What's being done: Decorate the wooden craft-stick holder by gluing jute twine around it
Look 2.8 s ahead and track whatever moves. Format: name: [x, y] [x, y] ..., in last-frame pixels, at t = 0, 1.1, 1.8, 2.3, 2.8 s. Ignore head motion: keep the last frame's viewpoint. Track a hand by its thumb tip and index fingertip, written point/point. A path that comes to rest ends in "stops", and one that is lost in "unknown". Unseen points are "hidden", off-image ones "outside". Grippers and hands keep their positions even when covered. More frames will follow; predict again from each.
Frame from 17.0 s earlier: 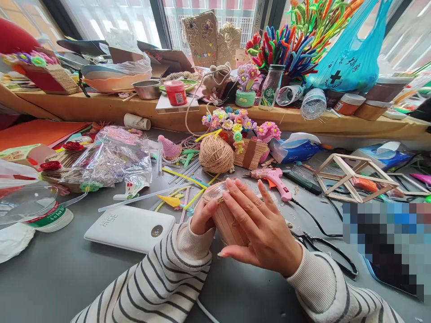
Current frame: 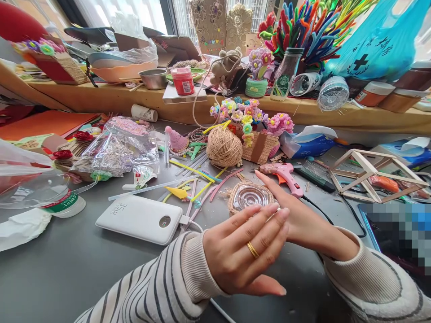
left hand: [290, 298]/[288, 230] [203, 194]/[225, 168] unknown
right hand: [251, 227]/[252, 172] [249, 231]/[250, 172] [238, 277]/[218, 216] [237, 321]/[205, 247] [264, 242]/[249, 172]

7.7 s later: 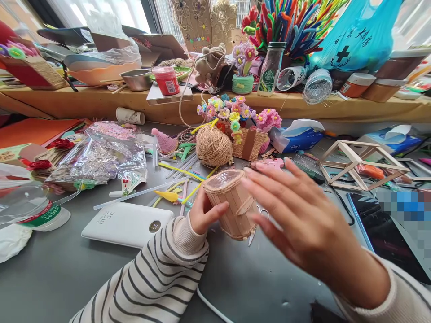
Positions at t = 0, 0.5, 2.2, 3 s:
wooden craft-stick holder with twine trim: hidden [236, 214] [227, 225] [229, 234]
right hand: [248, 218]/[239, 186] [255, 188]/[247, 179] [249, 196]/[251, 203] [248, 196]/[250, 200]

